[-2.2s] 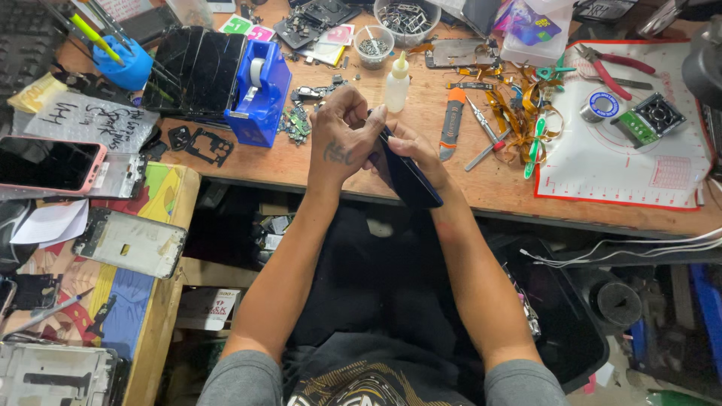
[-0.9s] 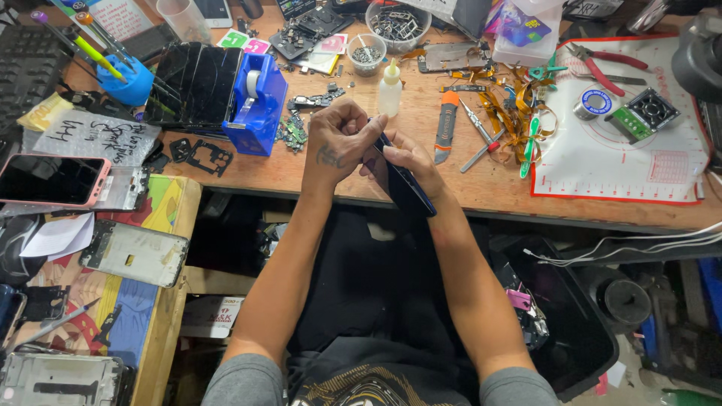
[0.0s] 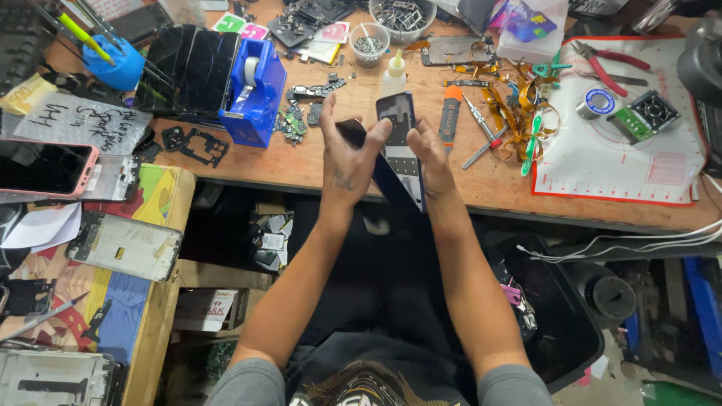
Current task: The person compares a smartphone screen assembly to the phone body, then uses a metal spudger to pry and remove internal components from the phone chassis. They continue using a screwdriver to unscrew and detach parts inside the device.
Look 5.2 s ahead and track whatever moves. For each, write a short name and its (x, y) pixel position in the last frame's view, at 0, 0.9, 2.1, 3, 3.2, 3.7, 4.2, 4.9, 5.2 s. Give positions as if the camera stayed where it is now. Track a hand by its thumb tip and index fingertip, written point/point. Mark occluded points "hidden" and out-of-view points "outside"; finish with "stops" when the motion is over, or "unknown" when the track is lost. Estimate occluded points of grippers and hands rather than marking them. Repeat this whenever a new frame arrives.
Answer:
phone chassis with exposed midframe: (402, 149) (425, 157) (428, 161) (392, 157) (385, 158) (384, 157) (376, 153) stops
phone screen assembly: (378, 167) (308, 127) (263, 137) (287, 153) (289, 156) (294, 156) stops
left hand: (382, 130)/(333, 100) (315, 149)/(328, 112) (227, 149)/(283, 129) (247, 160)/(312, 151) (248, 163)/(315, 155) (256, 161)/(320, 157) (254, 159)/(313, 153) (255, 159)/(315, 152) (257, 160)/(320, 154)
right hand: (412, 134)/(396, 114) (423, 172)/(477, 115) (420, 174)/(478, 124) (387, 176)/(437, 129) (382, 180)/(430, 128) (380, 182)/(432, 125) (381, 174)/(426, 122) stops

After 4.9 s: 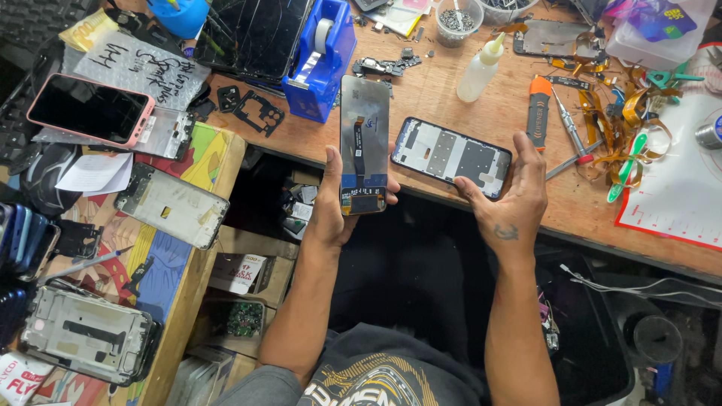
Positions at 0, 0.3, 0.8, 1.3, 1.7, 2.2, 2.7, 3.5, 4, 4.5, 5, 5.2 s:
phone screen assembly: (364, 145) (366, 145) (367, 147) (369, 150) (385, 169) (401, 181) (406, 179) (410, 174) (411, 174) (412, 173) (419, 175) (466, 184)
left hand: (324, 148)/(385, 145) (325, 149)/(390, 148) (326, 150)/(389, 148) (329, 152)/(393, 148) (342, 170)/(408, 164) (358, 177)/(428, 173) (365, 175)/(431, 172) (369, 169)/(436, 166) (368, 170)/(433, 164) (377, 169)/(442, 167) (391, 183)/(443, 168) (476, 231)/(455, 169)
right hand: (453, 179)/(519, 136) (456, 176)/(518, 136) (460, 177)/(519, 138) (465, 179)/(521, 140) (467, 178)/(522, 140) (470, 176)/(520, 140) (471, 174)/(519, 139) (470, 173)/(517, 141) (472, 174)/(518, 142) (482, 175)/(518, 147) (462, 220)/(484, 194) (444, 253)/(477, 213)

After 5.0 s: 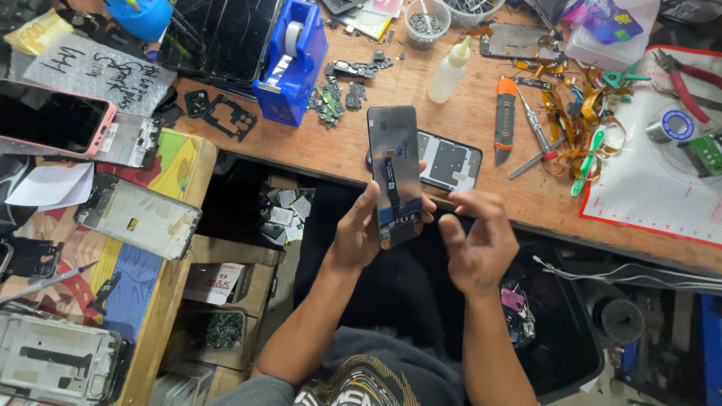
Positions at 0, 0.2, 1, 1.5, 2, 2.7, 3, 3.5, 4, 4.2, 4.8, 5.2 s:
phone chassis with exposed midframe: (426, 160) (426, 160) (426, 160) (426, 160) (426, 160) (426, 160) (451, 165) (449, 162) (449, 158) stops
phone screen assembly: (396, 176) (442, 183) outside outside outside hidden hidden hidden hidden hidden hidden hidden
metal spudger: (534, 161) (534, 161) (534, 161) (534, 161) (534, 161) (534, 161) (534, 161) (554, 173) (557, 178) (557, 172) (627, 187) (549, 227)
bunch of orange flex cables: (570, 118) (570, 118) (570, 118) (570, 118) (570, 118) (570, 118) (570, 118) (570, 118) (570, 118) (570, 118) (568, 152) (567, 158)
left hand: (369, 185)/(418, 168) (454, 229)/(430, 168) (419, 160)/(429, 143) (398, 155)/(403, 145) (405, 152)/(411, 142) (374, 128)/(386, 117) (389, 134)/(393, 118) (424, 158)/(424, 133) (461, 199)/(454, 138) (463, 195)/(451, 137) (459, 199)/(456, 135) (462, 192)/(444, 133)
right hand: (439, 219)/(460, 192) (423, 252)/(454, 211) outside outside outside (455, 220)/(491, 178) (445, 199)/(475, 151) (570, 144)/(575, 132) (561, 176)/(557, 170) (560, 170)/(556, 167) (604, 178)/(612, 171) (521, 199)/(527, 184)

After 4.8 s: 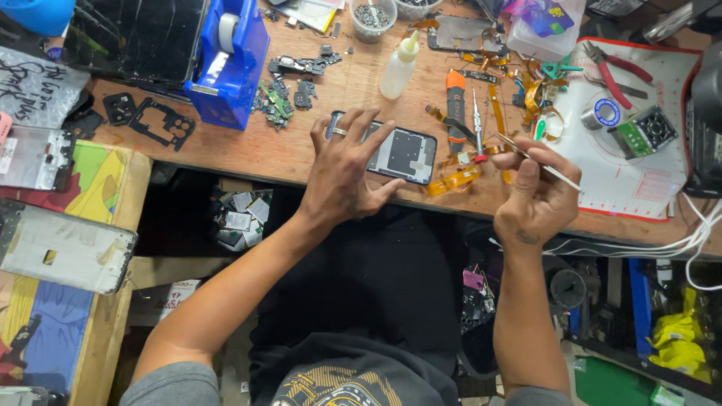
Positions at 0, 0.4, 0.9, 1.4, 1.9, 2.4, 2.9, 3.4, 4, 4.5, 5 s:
phone chassis with exposed midframe: (381, 148) (378, 146) (375, 139) (375, 138) (363, 143) (358, 150) (360, 157) stops
metal spudger: (541, 165) (482, 207) (525, 157) (483, 144) (532, 157) (443, 190) (443, 200) (451, 191) (440, 167) (437, 165) (456, 148)
silver screwdriver with red cap: (477, 125) (477, 125) (497, 115) (495, 104) stops
bunch of orange flex cables: (491, 135) (492, 141) (527, 110) (529, 93) stops
left hand: (398, 189)/(389, 123) (400, 181)/(377, 121) (404, 175)/(372, 119) (401, 176)/(373, 121) (377, 183)/(358, 117) (400, 189)/(387, 123) (406, 186)/(388, 125) (401, 194)/(392, 115) (409, 184)/(390, 129) stops
right hand: (525, 159)/(531, 152) (456, 184)/(461, 170) (509, 147)/(505, 139) (472, 149)/(464, 132) (520, 135)/(525, 121) (424, 179)/(432, 177) (432, 187)/(441, 189) (441, 178)/(448, 180) (426, 154)/(434, 154) (425, 151)/(429, 153) (438, 140)/(441, 140)

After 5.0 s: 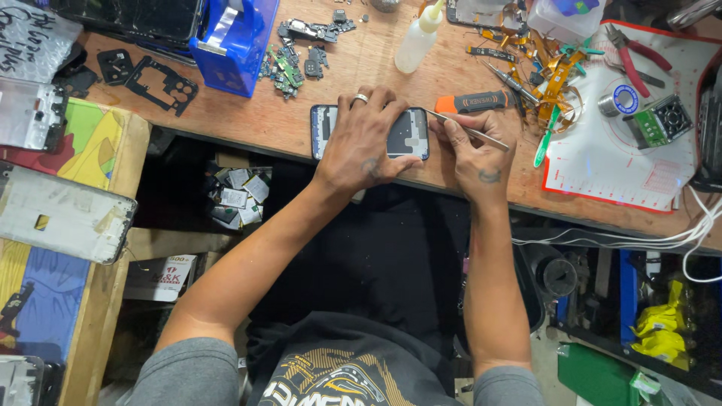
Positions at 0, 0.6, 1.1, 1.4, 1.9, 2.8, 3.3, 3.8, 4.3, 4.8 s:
phone chassis with exposed midframe: (369, 133) (368, 132) (371, 133) (373, 131) (373, 131) (383, 121) stops
metal spudger: (468, 131) (469, 131) (468, 173) (461, 170) (462, 162) (469, 171) (463, 168) (466, 181) (457, 159) (450, 161)
left hand: (419, 168)/(404, 107) (414, 171)/(404, 110) (416, 148)/(396, 107) (417, 147)/(401, 109) (417, 147)/(406, 110) (413, 156)/(410, 97) (413, 158)/(414, 92) (404, 144)/(382, 89) stops
right hand: (450, 120)/(454, 121) (449, 122)/(454, 123) (453, 156)/(458, 157) (448, 155)/(454, 157) (450, 148)/(457, 152) (455, 158)/(461, 161) (449, 156)/(457, 160) (452, 163)/(460, 169) (442, 145)/(452, 148) (435, 147)/(444, 148)

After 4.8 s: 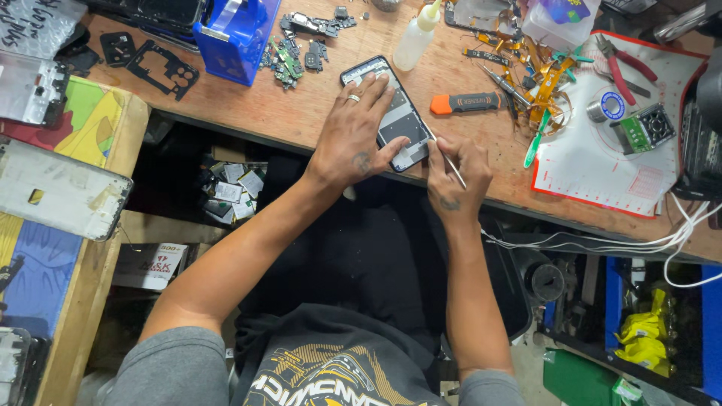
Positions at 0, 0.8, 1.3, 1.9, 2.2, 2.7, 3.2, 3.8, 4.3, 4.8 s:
metal spudger: (447, 158) (442, 143) (442, 134) (439, 141) (445, 156) (434, 172) (430, 172) (429, 162) (433, 167) (434, 165)
right hand: (433, 144)/(441, 145) (428, 132)/(436, 132) (428, 123)/(435, 123) (427, 127)/(436, 130) (432, 142)/(440, 144) (421, 153)/(430, 150) (422, 162)/(426, 158) (422, 156)/(425, 148) (429, 164)/(431, 159) (430, 158)/(431, 152)

